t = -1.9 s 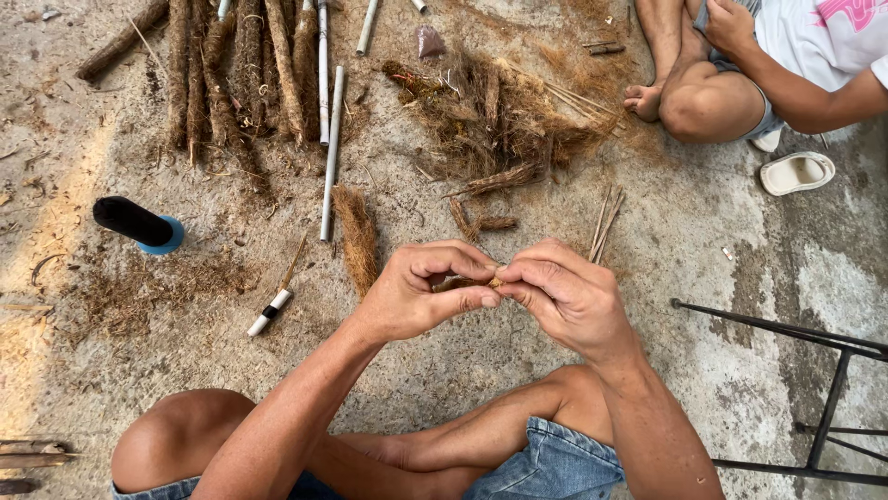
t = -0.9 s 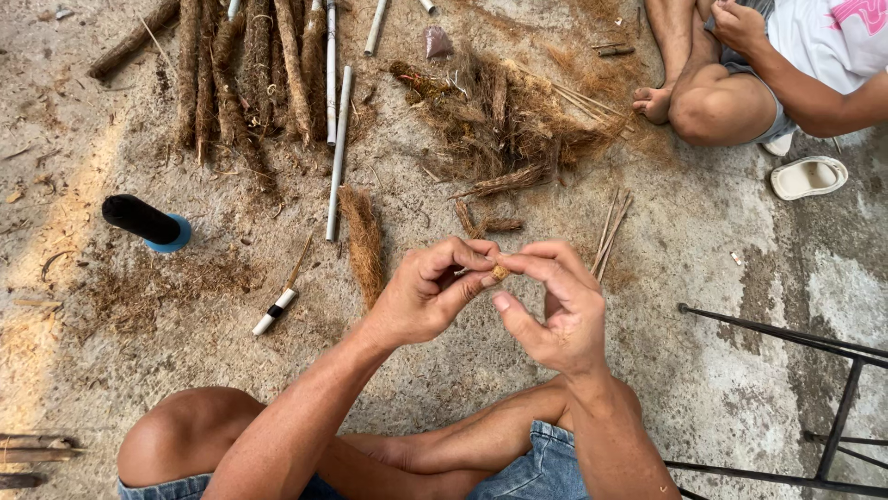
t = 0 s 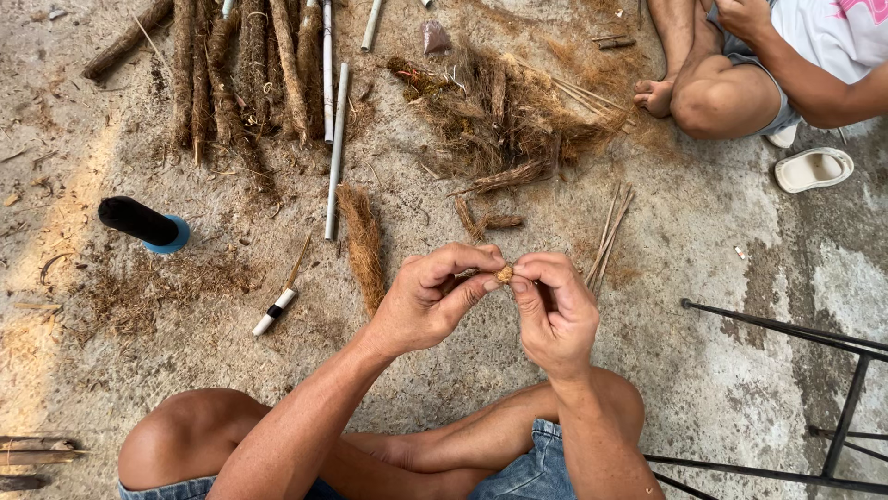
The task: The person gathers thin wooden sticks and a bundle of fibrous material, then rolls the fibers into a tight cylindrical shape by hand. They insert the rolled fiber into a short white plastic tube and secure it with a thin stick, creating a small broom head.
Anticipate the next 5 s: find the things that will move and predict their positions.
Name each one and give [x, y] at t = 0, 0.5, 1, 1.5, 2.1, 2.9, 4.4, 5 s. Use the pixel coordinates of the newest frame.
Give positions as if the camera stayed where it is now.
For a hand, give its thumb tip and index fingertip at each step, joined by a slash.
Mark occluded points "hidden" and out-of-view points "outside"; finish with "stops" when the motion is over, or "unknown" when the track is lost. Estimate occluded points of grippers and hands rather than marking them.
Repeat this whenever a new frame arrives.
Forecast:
left hand: [490, 285]/[495, 267] [493, 284]/[502, 270] [497, 287]/[505, 274] [495, 283]/[496, 263] [499, 286]/[493, 253] [484, 276]/[496, 257] [477, 296]/[505, 257] [474, 284]/[496, 247]
right hand: [514, 277]/[519, 270] [535, 347]/[540, 330] [500, 294]/[510, 266] [507, 279]/[515, 261] [524, 261]/[529, 248] stops

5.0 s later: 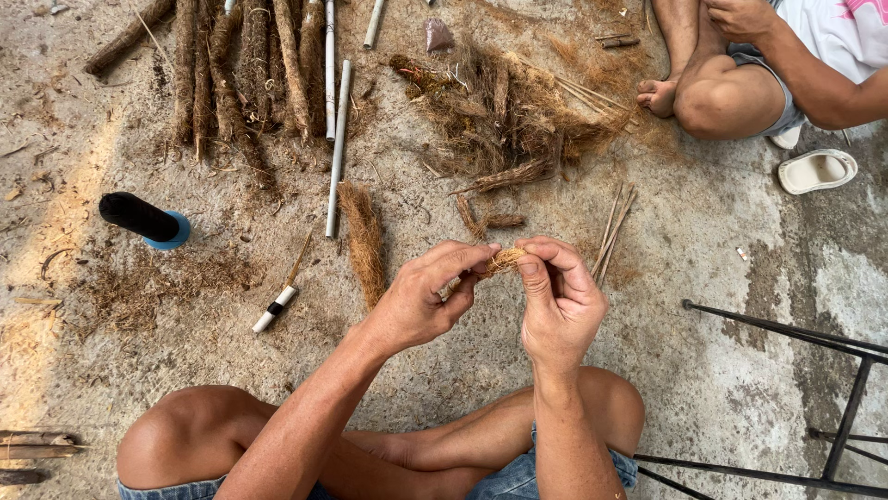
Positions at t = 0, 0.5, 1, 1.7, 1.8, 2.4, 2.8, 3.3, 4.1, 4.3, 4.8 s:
left hand: [474, 283]/[496, 246] [460, 295]/[501, 260] [457, 285]/[498, 268] [477, 286]/[491, 254] [479, 288]/[492, 254] [486, 287]/[501, 262] [475, 279]/[490, 244] [488, 285]/[491, 267] [490, 279]/[500, 264] stops
right hand: [524, 261]/[531, 250] [523, 265]/[531, 253] [522, 266]/[528, 252] [523, 266]/[530, 253] [524, 266]/[530, 253] [525, 268]/[532, 255] [515, 268]/[521, 257] [516, 269]/[522, 258] [513, 273]/[518, 261] [512, 275]/[517, 265] [506, 276]/[516, 262]

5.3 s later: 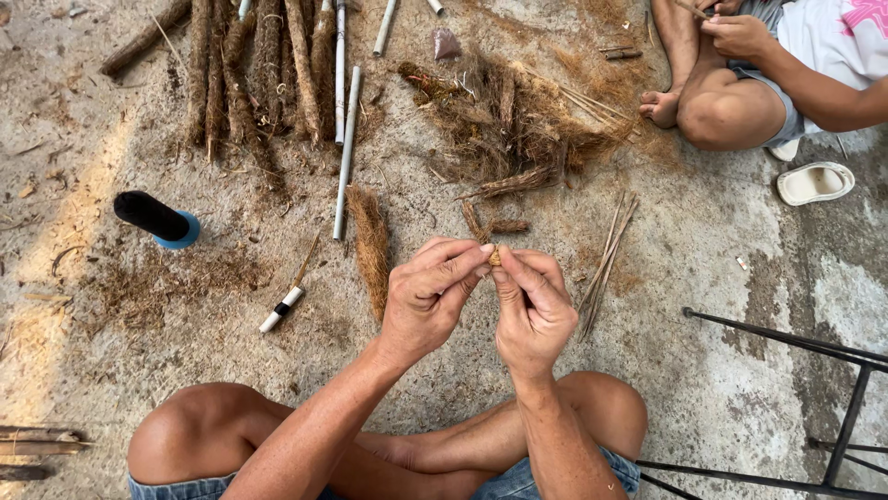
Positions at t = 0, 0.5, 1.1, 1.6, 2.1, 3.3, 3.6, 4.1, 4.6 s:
small rolled bundle of brown fiber: [495, 261] [486, 258] [483, 252] [478, 257] [459, 252] [467, 265] [470, 268] [473, 256] [472, 251]
left hand: [484, 274]/[492, 251] [474, 270]/[484, 244] [473, 275]/[479, 238] [468, 272]/[479, 243] [455, 256]/[466, 239] [457, 259]/[468, 235] [458, 259]/[470, 236] [462, 263]/[475, 238] [456, 259]/[469, 233]
right hand: [496, 270]/[503, 251] [486, 270]/[496, 263] [476, 283]/[479, 262] [479, 291]/[471, 275] [465, 277]/[479, 245] [471, 263]/[478, 243] [476, 260]/[482, 247] [481, 264]/[485, 254] [476, 274]/[498, 257]

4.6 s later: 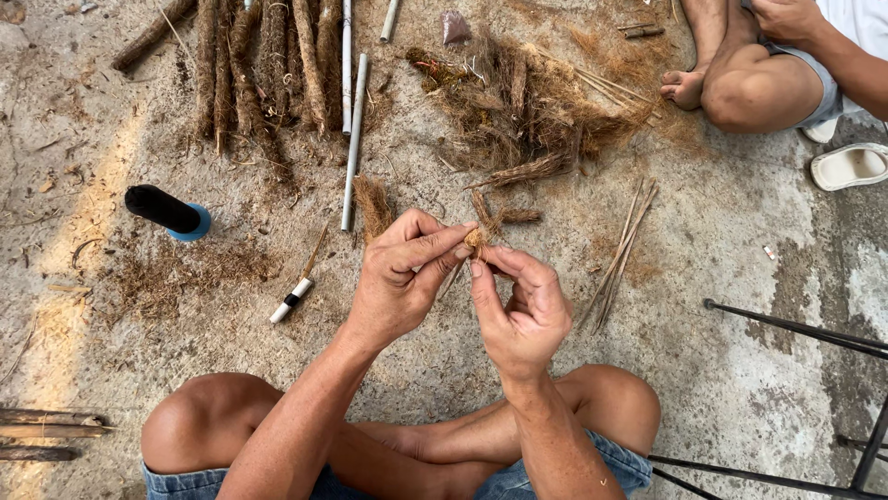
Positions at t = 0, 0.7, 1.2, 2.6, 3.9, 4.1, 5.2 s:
small rolled bundle of brown fiber: [476, 246] [477, 243] [484, 240] [488, 247] [506, 264] [504, 261] [501, 258]
left hand: [460, 254]/[472, 228] [463, 255]/[464, 241] [466, 275]/[468, 243] [468, 256]/[447, 219] [492, 275]/[489, 259] [497, 274]/[483, 255] [479, 286]/[505, 249]
right hand: [480, 269]/[502, 252] [482, 256]/[496, 234] [482, 254]/[485, 245] [483, 259]/[486, 226] [502, 272]/[498, 252] [503, 272]/[499, 250] [508, 277]/[540, 214]

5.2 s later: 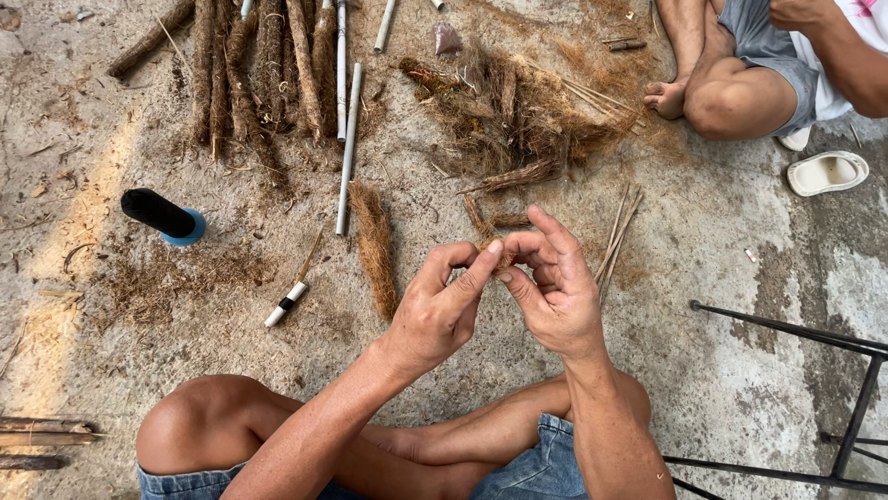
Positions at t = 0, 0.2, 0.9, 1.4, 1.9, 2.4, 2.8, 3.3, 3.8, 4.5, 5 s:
small rolled bundle of brown fiber: [497, 256] [502, 260] [483, 250] [471, 247] [465, 241] [467, 246] [462, 244] [442, 230] [434, 233] [438, 236] [441, 236]
left hand: [475, 283]/[501, 246] [478, 281]/[502, 247] [467, 263]/[485, 234] [461, 258]/[473, 229] [455, 253]/[465, 225] [452, 258]/[469, 231] [457, 265]/[465, 232] [441, 245]/[448, 216] [430, 247]/[439, 220] [438, 249]/[448, 225] [438, 249]/[449, 226]
right hand: [503, 274]/[533, 213] [505, 274]/[534, 216] [489, 265]/[492, 252] [473, 265]/[478, 250] [462, 266]/[469, 253] [467, 260]/[477, 255] [460, 262]/[468, 254] [477, 262]/[472, 237] [446, 252]/[441, 232] [450, 249]/[451, 233] [450, 255]/[454, 244]

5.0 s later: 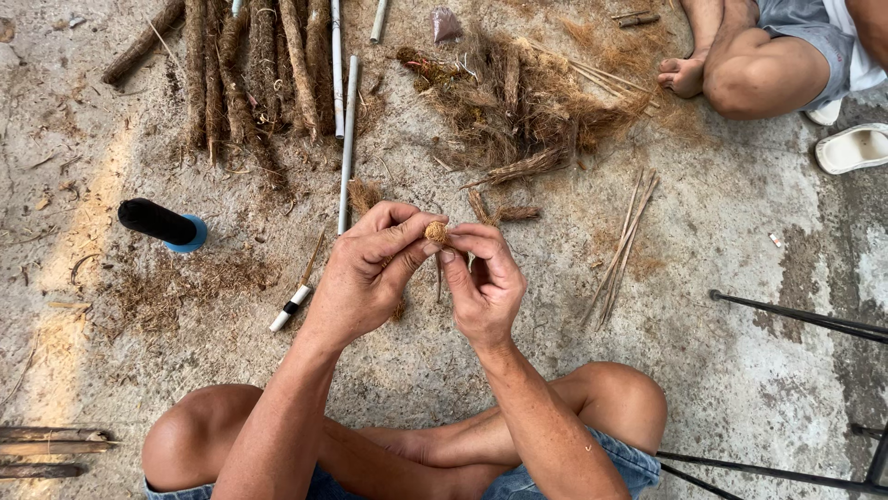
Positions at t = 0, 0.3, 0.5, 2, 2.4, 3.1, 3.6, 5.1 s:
small rolled bundle of brown fiber: [436, 235] [438, 237] [438, 236] [446, 245] [461, 252] [466, 256] [457, 242] [444, 228]
left hand: [431, 249]/[443, 225] [433, 248]/[445, 222] [432, 247]/[443, 219] [440, 248]/[442, 217] [433, 245]/[451, 213] [456, 272]/[478, 259] [453, 249]/[469, 221] [443, 243]/[451, 223]
right hand: [447, 252]/[451, 241] [442, 260]/[449, 248] [444, 268]/[446, 251] [439, 254]/[452, 247] [452, 254]/[466, 249] [463, 274]/[476, 268] [457, 267]/[468, 240] [427, 249]/[446, 249]

